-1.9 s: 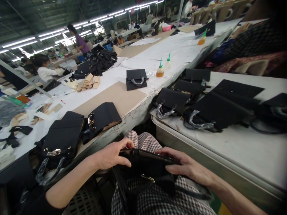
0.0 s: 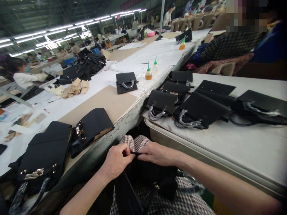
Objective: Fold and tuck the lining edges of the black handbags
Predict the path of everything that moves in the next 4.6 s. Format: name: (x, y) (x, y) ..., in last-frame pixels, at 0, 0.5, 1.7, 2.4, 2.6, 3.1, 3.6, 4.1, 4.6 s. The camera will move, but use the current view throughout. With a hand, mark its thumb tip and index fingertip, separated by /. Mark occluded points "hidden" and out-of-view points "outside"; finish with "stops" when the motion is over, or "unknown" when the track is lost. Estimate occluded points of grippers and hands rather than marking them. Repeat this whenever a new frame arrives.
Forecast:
black handbag with gold zipper and plastic-wrapped handles: (146, 177) (147, 179) (144, 182) (144, 187) (145, 187) (145, 182) (149, 195) (131, 207) (133, 197)
left hand: (134, 155)/(128, 159) (134, 156)/(128, 161) (127, 166)/(124, 173) (129, 170)/(121, 175) (130, 165)/(124, 173) (125, 160)/(117, 167) (125, 172)/(118, 180) (110, 199)/(110, 188) (121, 174)/(118, 180)
right hand: (141, 158)/(148, 160) (140, 158)/(147, 161) (139, 165)/(132, 163) (132, 169)/(135, 169) (131, 168)/(137, 168) (131, 160)/(132, 162) (132, 175)/(126, 168) (122, 179)/(122, 170) (127, 172)/(124, 168)

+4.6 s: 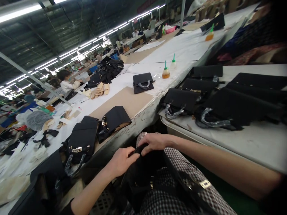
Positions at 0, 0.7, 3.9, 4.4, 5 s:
black handbag with gold zipper and plastic-wrapped handles: (148, 173) (150, 179) (171, 163) (157, 152) (167, 152)
left hand: (138, 154)/(135, 160) (132, 176)/(124, 184) (141, 141)/(142, 136) (143, 142)/(145, 143) (154, 146)/(151, 146)
right hand: (143, 155)/(140, 152) (147, 161)/(147, 165) unknown

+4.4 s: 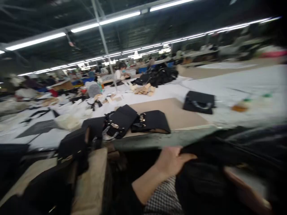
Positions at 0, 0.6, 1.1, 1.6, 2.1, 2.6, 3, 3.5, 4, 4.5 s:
black handbag with gold zipper and plastic-wrapped handles: (215, 179) (215, 189) (215, 188) (206, 185) (204, 191) (216, 202) (216, 203) (210, 203) (214, 209) (216, 202)
left hand: (200, 159)/(197, 161) (207, 171)/(199, 168) (202, 163)/(195, 169) (194, 156)/(189, 162) (181, 174)/(184, 179) (189, 176)/(186, 175) (189, 171)/(190, 167) (189, 172)/(180, 173) (192, 180)/(191, 176) (193, 171)/(196, 171)

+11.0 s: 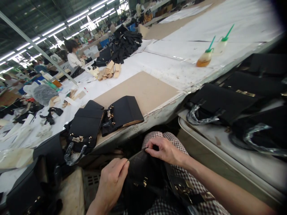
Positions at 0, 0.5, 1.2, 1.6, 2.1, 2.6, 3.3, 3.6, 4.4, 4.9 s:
black handbag with gold zipper and plastic-wrapped handles: (147, 178) (151, 189) (146, 193) (147, 191) (150, 188) (151, 188) (152, 191) (150, 196) (147, 200) (147, 200)
left hand: (127, 165)/(130, 164) (139, 165)/(133, 176) (127, 178)/(126, 176) (127, 171)/(128, 170) (130, 167)/(131, 170) (132, 166)/(131, 169) (131, 171)/(133, 174) (131, 174)/(133, 180) (131, 178)/(133, 183) (131, 177)/(132, 180)
right hand: (147, 149)/(152, 151) (150, 158)/(155, 160) (151, 162)/(156, 159) (153, 165)/(159, 164) (157, 166)/(163, 164) (157, 164)/(163, 162) (154, 165)/(156, 158) (146, 171)/(144, 172) (145, 174)/(143, 176) (146, 172)/(143, 175)

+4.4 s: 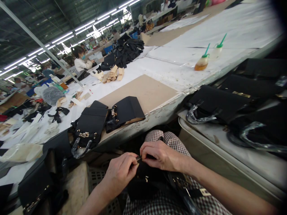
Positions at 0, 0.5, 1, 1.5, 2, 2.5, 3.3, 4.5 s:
black handbag with gold zipper and plastic-wrapped handles: (148, 180) (147, 180) (147, 180) (151, 177) (150, 174) (153, 174) (152, 174) (166, 182)
left hand: (134, 164)/(136, 167) (134, 162)/(135, 165) (135, 159)/(136, 161) (139, 162)/(139, 161) (139, 155)/(139, 163) (141, 159)/(139, 164) (144, 156)/(138, 158) (157, 161)/(158, 161)
right hand: (146, 160)/(145, 161) (147, 159)/(145, 160) (146, 156)/(147, 157) (145, 156)/(139, 146) (148, 156)/(149, 157) (158, 153)/(153, 156) (161, 164)/(155, 142) (192, 175)/(180, 164)

